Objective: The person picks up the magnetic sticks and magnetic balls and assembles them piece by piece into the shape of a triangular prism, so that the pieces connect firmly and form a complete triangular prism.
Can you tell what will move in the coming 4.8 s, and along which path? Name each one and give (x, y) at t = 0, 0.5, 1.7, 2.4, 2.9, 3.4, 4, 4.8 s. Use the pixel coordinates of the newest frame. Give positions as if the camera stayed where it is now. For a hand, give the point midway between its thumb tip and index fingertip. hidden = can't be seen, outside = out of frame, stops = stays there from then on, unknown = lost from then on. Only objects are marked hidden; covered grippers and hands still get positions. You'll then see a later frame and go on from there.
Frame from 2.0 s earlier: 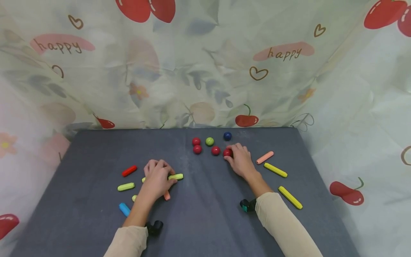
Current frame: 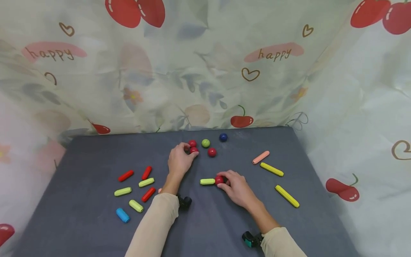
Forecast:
red magnetic ball: (194, 151) (192, 165) (194, 182) stops
short lime magnetic stick: (146, 182) (146, 182) hidden (150, 179) (180, 164) (197, 168) stops
left hand: (194, 149) (195, 163) (156, 168) (151, 176) (182, 162) (199, 167) (197, 175) (199, 175)
right hand: (217, 179) (217, 178) (216, 179) (216, 179) (216, 179) (216, 179) (215, 164) (212, 154)

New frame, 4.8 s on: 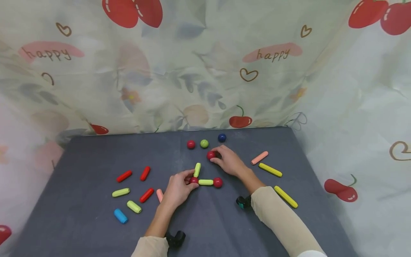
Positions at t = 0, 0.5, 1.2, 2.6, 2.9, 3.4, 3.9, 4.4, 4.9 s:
red magnetic ball: (218, 183) (218, 185) (211, 192) (191, 181) stops
red magnetic ball: (194, 181) (194, 181) (195, 174) (200, 160) stops
red magnetic ball: (211, 155) (206, 160) (216, 166) (216, 175) stops
short lime magnetic stick: (205, 182) (206, 183) (203, 183) (195, 170) stops
short lime magnetic stick: (197, 170) (199, 170) (206, 170) stops
short red magnetic stick: (145, 173) (145, 173) (145, 173) (147, 171) (163, 164) (205, 175) (205, 177) stops
left hand: (198, 175) (199, 175) (198, 174) (147, 171) (165, 164) (206, 174) (205, 175) (193, 178) (181, 173)
right hand: (210, 155) (206, 159) (217, 166) (215, 174) stops

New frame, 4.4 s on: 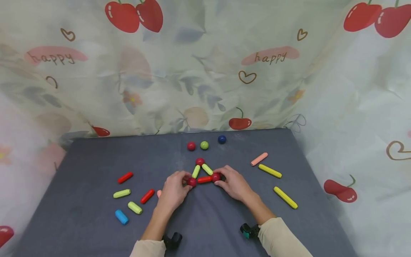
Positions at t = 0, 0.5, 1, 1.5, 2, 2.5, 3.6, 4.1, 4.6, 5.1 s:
red magnetic ball: (192, 182) (192, 182) (192, 182) (192, 182) (192, 182) (192, 182) (192, 182) (192, 182) (192, 173) (196, 166)
red magnetic ball: (200, 162) (200, 162) (200, 162) (200, 162) (200, 162) (200, 162) (200, 162) (200, 162) (214, 170) (217, 173)
red magnetic ball: (216, 177) (216, 177) (216, 177) (215, 177) (216, 177) (215, 177) (215, 177) (215, 178) (204, 192) (200, 188)
red magnetic ball: (191, 146) (191, 146) (191, 146) (191, 146) (191, 146) (191, 146) (189, 166) (191, 170) (191, 161) (196, 156)
short lime magnetic stick: (196, 171) (197, 170) (197, 170) (197, 170) (197, 170) (197, 170) (197, 170) (197, 170) (203, 171) (206, 170)
short lime magnetic stick: (207, 169) (207, 169) (207, 169) (207, 169) (207, 169) (207, 169) (207, 169) (207, 169) (209, 180) (208, 181)
short red magnetic stick: (147, 196) (147, 196) (149, 193) (176, 170) (193, 175) (191, 177) (191, 177) (192, 172) (192, 168) (196, 162)
left hand: (193, 180) (182, 174) (154, 189) (182, 169) (196, 174) (188, 156) (192, 166) (193, 169) (193, 172) (199, 178)

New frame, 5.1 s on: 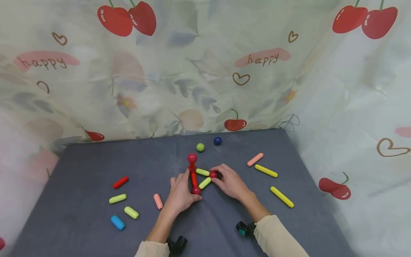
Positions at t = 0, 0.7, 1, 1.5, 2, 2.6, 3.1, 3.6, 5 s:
red magnetic ball: (192, 168) (199, 162) (199, 162) (199, 162) (207, 163) (208, 164) (203, 160) (195, 159) (187, 162)
red magnetic ball: (214, 174) (214, 178) (214, 178) (214, 177) (225, 177) (226, 177) (221, 171) (215, 169) (209, 159)
red magnetic ball: (196, 191) (190, 182) (190, 182) (190, 182) (202, 184) (203, 186) (200, 183) (197, 184) (204, 180)
red magnetic ball: (192, 158) (201, 151) (201, 151) (201, 151) (210, 153) (210, 153) (203, 150) (195, 150) (187, 151)
green magnetic ball: (200, 147) (200, 147) (200, 147) (200, 147) (200, 147) (199, 146) (196, 155) (198, 169) (205, 168)
short lime magnetic stick: (202, 172) (206, 170) (206, 170) (206, 170) (216, 170) (216, 171) (211, 166) (204, 165) (198, 161)
short lime magnetic stick: (205, 183) (202, 180) (202, 180) (202, 180) (214, 180) (215, 182) (210, 177) (206, 176) hidden
short red magnetic stick: (194, 179) (195, 171) (195, 171) (195, 171) (205, 172) (206, 172) (201, 169) hidden (194, 170)
short red magnetic stick: (192, 164) (200, 157) (200, 157) (200, 157) (209, 159) (209, 160) (203, 156) (195, 156) (187, 157)
short pink magnetic stick: (158, 201) (159, 198) (169, 186) (190, 177) (203, 179) (204, 181) (200, 177) (197, 177) hidden
left hand: (195, 180) (164, 191) (173, 180) (195, 175) (193, 153) (201, 146) (198, 154) (200, 168) (188, 159)
right hand: (210, 173) (211, 177) (211, 177) (211, 177) (221, 177) (223, 176) (218, 170) (212, 167) (203, 180)

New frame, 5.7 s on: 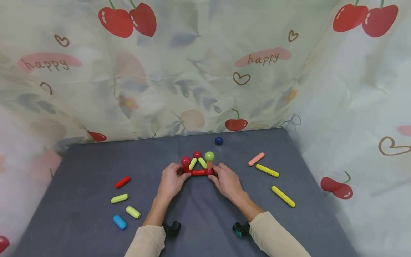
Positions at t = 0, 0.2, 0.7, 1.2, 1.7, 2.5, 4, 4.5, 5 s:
long yellow magnetic stick: (267, 171) (267, 171) (267, 171) (267, 171) (259, 169) (204, 137) (197, 163) stops
right hand: (209, 171) (208, 171) (219, 162) (253, 162) (259, 169) (202, 139) (197, 164) (196, 161) (206, 169)

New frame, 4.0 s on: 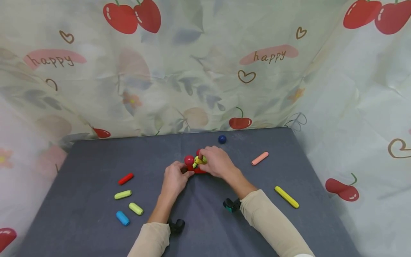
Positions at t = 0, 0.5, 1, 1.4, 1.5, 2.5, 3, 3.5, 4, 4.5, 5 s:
red magnetic ball: (198, 153) (198, 153) (198, 153) (198, 153) (198, 153) (198, 153) (198, 153) (198, 153) (198, 153) (198, 153) (213, 160)
green magnetic ball: (204, 159) (205, 158) (207, 157) (212, 154) (212, 155) (214, 157) (214, 157) (214, 157) (214, 157) (214, 157) (208, 168)
short lime magnetic stick: (196, 161) (196, 161) (196, 161) (196, 161) (196, 161) (196, 161) (196, 161) (196, 161) (196, 161) (196, 161) (206, 161)
short lime magnetic stick: (206, 160) (206, 160) (206, 160) (206, 160) (206, 160) (206, 160) (206, 160) (206, 160) (206, 160) (206, 160) (211, 169)
short red magnetic stick: (126, 178) (126, 178) (126, 178) (126, 178) (126, 178) (128, 177) (129, 171) (195, 150) (202, 157) (201, 158) (198, 160)
short pink magnetic stick: hidden hidden (210, 164) (212, 163) (212, 163) (213, 165) (212, 165) (213, 165) (213, 165) (213, 165) (207, 176)
left hand: (192, 169) (193, 169) (192, 168) (192, 168) (192, 168) (130, 170) (135, 169) (196, 151) (203, 158) (191, 165) (198, 167)
right hand: (200, 162) (199, 160) (209, 167) (210, 168) stops

